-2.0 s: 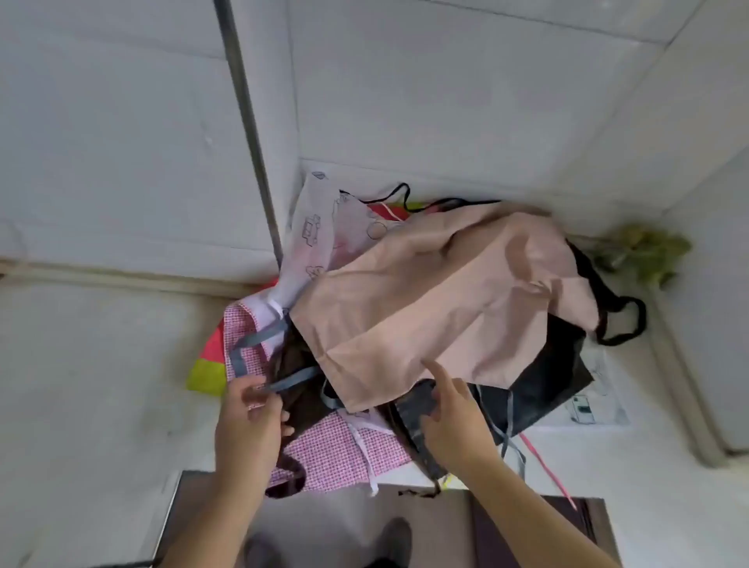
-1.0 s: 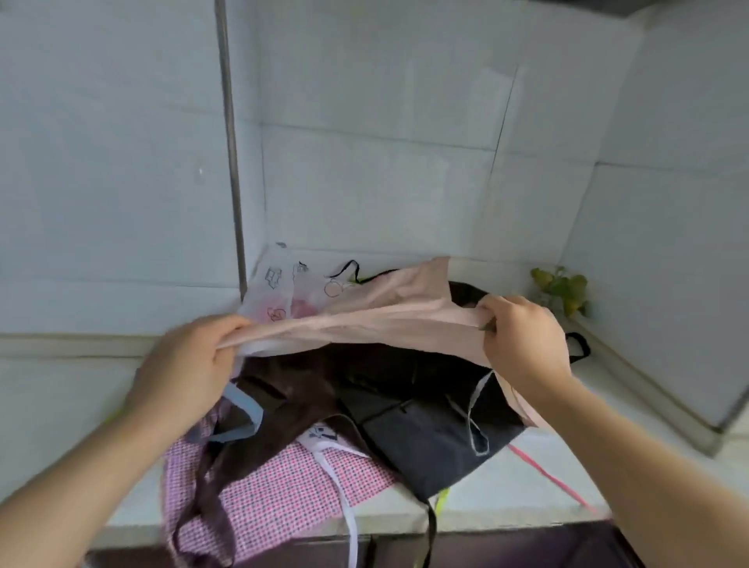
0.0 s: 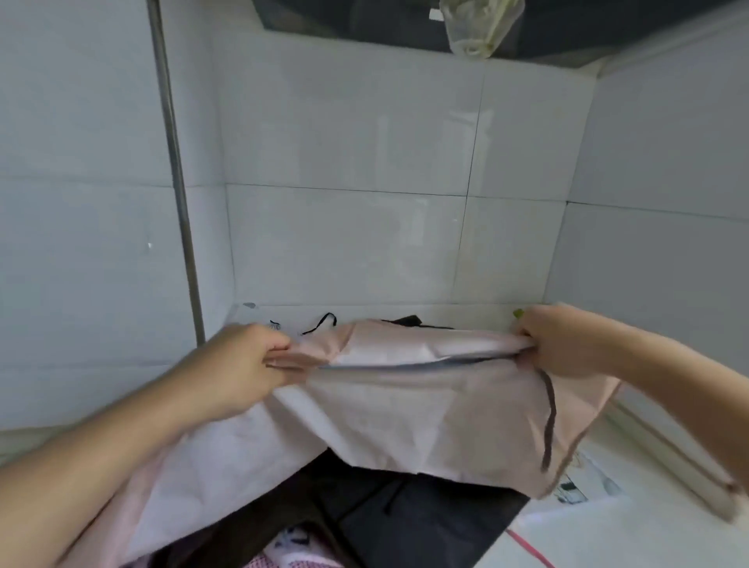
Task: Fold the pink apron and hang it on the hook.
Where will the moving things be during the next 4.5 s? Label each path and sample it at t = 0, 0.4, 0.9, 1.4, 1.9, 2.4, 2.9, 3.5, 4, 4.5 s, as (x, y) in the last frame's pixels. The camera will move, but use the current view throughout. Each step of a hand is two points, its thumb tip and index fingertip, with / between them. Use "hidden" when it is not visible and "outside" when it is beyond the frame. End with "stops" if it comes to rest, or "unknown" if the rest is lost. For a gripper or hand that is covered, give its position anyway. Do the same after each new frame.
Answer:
pink apron with blue-gray straps: (380, 410) (374, 322) (394, 470) (411, 443) (375, 486) (373, 507) (385, 518) (372, 495) (381, 527) (373, 508)
left hand: (310, 379)/(282, 381) (217, 333)/(230, 333) (207, 348)/(140, 344) (258, 297)/(237, 328) (323, 360)/(311, 351) (329, 477)/(339, 466) (335, 350)/(328, 316) outside/(350, 560) outside (362, 521)/(323, 547)
right hand: (528, 350)/(532, 360) (566, 303)/(537, 319) (644, 308)/(697, 314) (542, 283)/(547, 290) (395, 397)/(395, 365) (392, 459)/(390, 433) (411, 548)/(428, 520) outside outside outside/(417, 523)

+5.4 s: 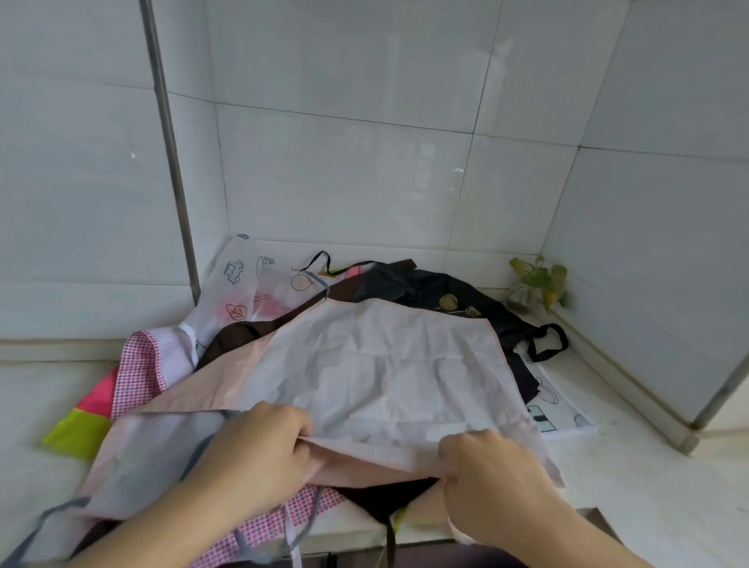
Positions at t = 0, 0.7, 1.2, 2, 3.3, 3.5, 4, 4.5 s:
pink apron with blue-gray straps: (357, 404) (397, 388) (390, 387) (384, 375) (365, 405) (365, 406) (367, 407) (383, 387)
left hand: (296, 439)/(297, 447) (303, 372)/(285, 360) (241, 331)/(254, 343) (301, 332)/(286, 312) (323, 456)/(319, 424) (331, 438)/(317, 425) (333, 442)/(320, 438) (296, 391)/(290, 351)
right hand: (464, 473)/(450, 464) (642, 352)/(610, 346) (642, 328)/(622, 332) (531, 316)/(535, 308) (573, 431)/(571, 443) (558, 455)/(551, 421) (566, 427)/(561, 438) (542, 385)/(531, 372)

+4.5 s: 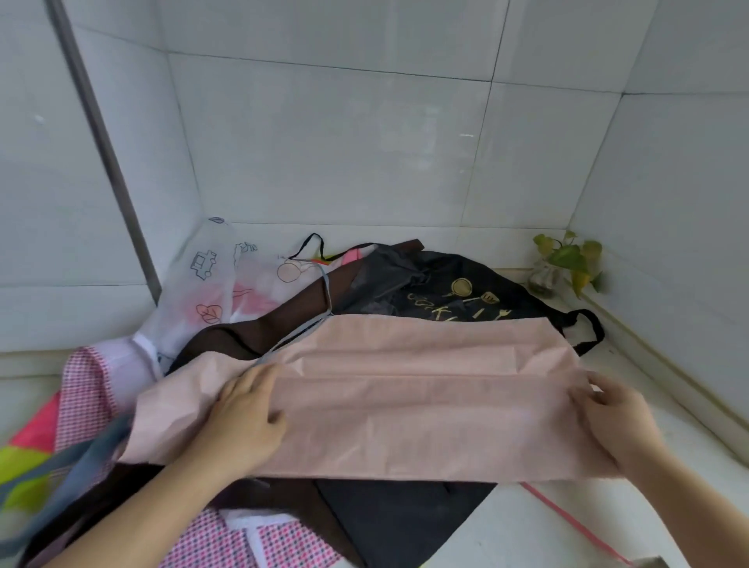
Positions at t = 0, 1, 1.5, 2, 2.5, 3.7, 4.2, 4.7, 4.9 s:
pink apron with blue-gray straps: (386, 401) (396, 403) (397, 416) (390, 417) (393, 424) (383, 446) (356, 442) (339, 458) (349, 425)
left hand: (282, 410)/(274, 359) (132, 449)/(146, 432) (189, 445)/(177, 431) (128, 491)/(149, 462) outside/(154, 479) (370, 546)/(359, 494) (166, 490)/(202, 473) (117, 458)/(53, 448) (141, 365)/(72, 383)
right hand: (581, 394)/(566, 377) (447, 461)/(420, 447) (445, 473)/(421, 458) (447, 469)/(422, 456) (456, 472)/(418, 462) (457, 521)/(412, 489) (580, 520)/(533, 499) (622, 434)/(627, 450) (597, 395)/(583, 396)

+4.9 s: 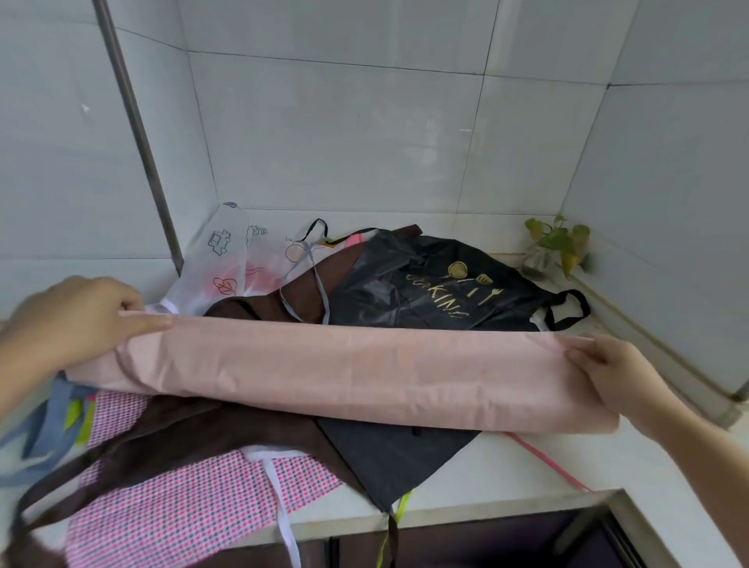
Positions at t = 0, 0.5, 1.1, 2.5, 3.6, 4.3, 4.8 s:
pink apron with blue-gray straps: (351, 375) (364, 392) (370, 393) (353, 399) stops
left hand: (173, 319)/(115, 334) (231, 333)/(234, 336) (221, 435)/(240, 399) (343, 417)/(333, 364) (410, 422)/(390, 380) (353, 369)/(344, 366) (319, 321)/(323, 334)
right hand: (573, 353)/(560, 354) (576, 384)/(573, 385) (404, 416)/(399, 391) (534, 395)/(554, 373) (546, 408)/(534, 398) (444, 406)/(444, 405) (432, 402)/(433, 404)

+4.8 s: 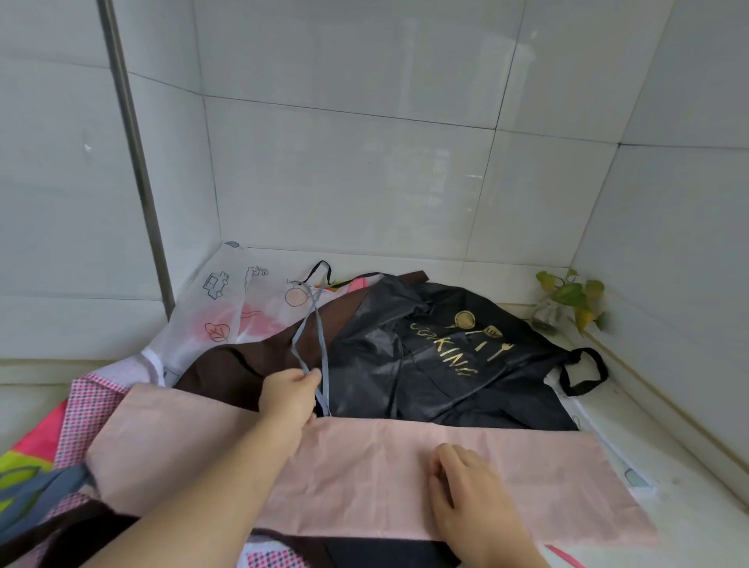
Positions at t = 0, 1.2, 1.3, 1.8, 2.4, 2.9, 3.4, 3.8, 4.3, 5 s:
pink apron with blue-gray straps: (357, 478) (357, 478) (357, 478) (333, 478) (338, 482) (278, 468) (269, 474) (281, 477) (286, 483) (292, 485)
left hand: (315, 376)/(317, 392) (367, 535)/(368, 489) (370, 542)/(370, 497) (368, 534)/(368, 486) (377, 519)/(378, 454) (302, 451)/(316, 431) (253, 483)/(256, 452) (280, 491)/(287, 477) (159, 489)/(148, 552) (173, 432)/(170, 412)
right hand: (437, 484)/(438, 485) (426, 495)/(439, 488) (416, 538)/(425, 486) (583, 500)/(597, 461) (534, 492)/(519, 479) (356, 462)/(335, 397) (370, 537)/(352, 511) (424, 556)/(392, 524) outside/(321, 505) outside/(324, 501)

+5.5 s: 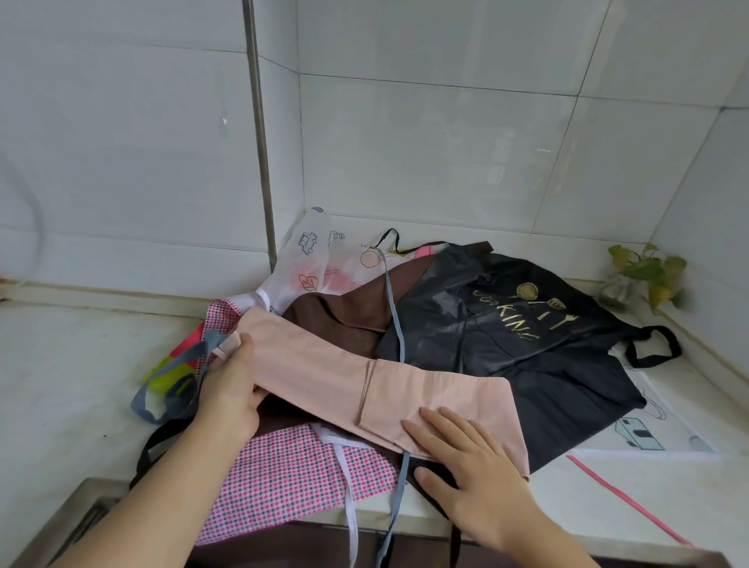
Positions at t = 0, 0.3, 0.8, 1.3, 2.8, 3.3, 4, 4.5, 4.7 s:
pink apron with blue-gray straps: (374, 396) (375, 392) (435, 395) (434, 409) (433, 410) (437, 413) (432, 405) (427, 419) (434, 416)
left hand: (247, 334)/(251, 333) (244, 329)/(246, 328) (400, 337)/(409, 362) (482, 414)/(477, 413) (415, 433)/(422, 391) (399, 445)/(418, 415) (383, 427)/(402, 425) (379, 389)/(375, 409) (370, 387)/(368, 397)
right hand: (417, 466)/(404, 416) (418, 468)/(405, 416) (417, 467)/(397, 424) (497, 433)/(493, 407) (465, 452)/(441, 416) (470, 460)/(450, 446) (486, 443)/(456, 428) (480, 430)/(494, 432) (499, 410)/(507, 423)

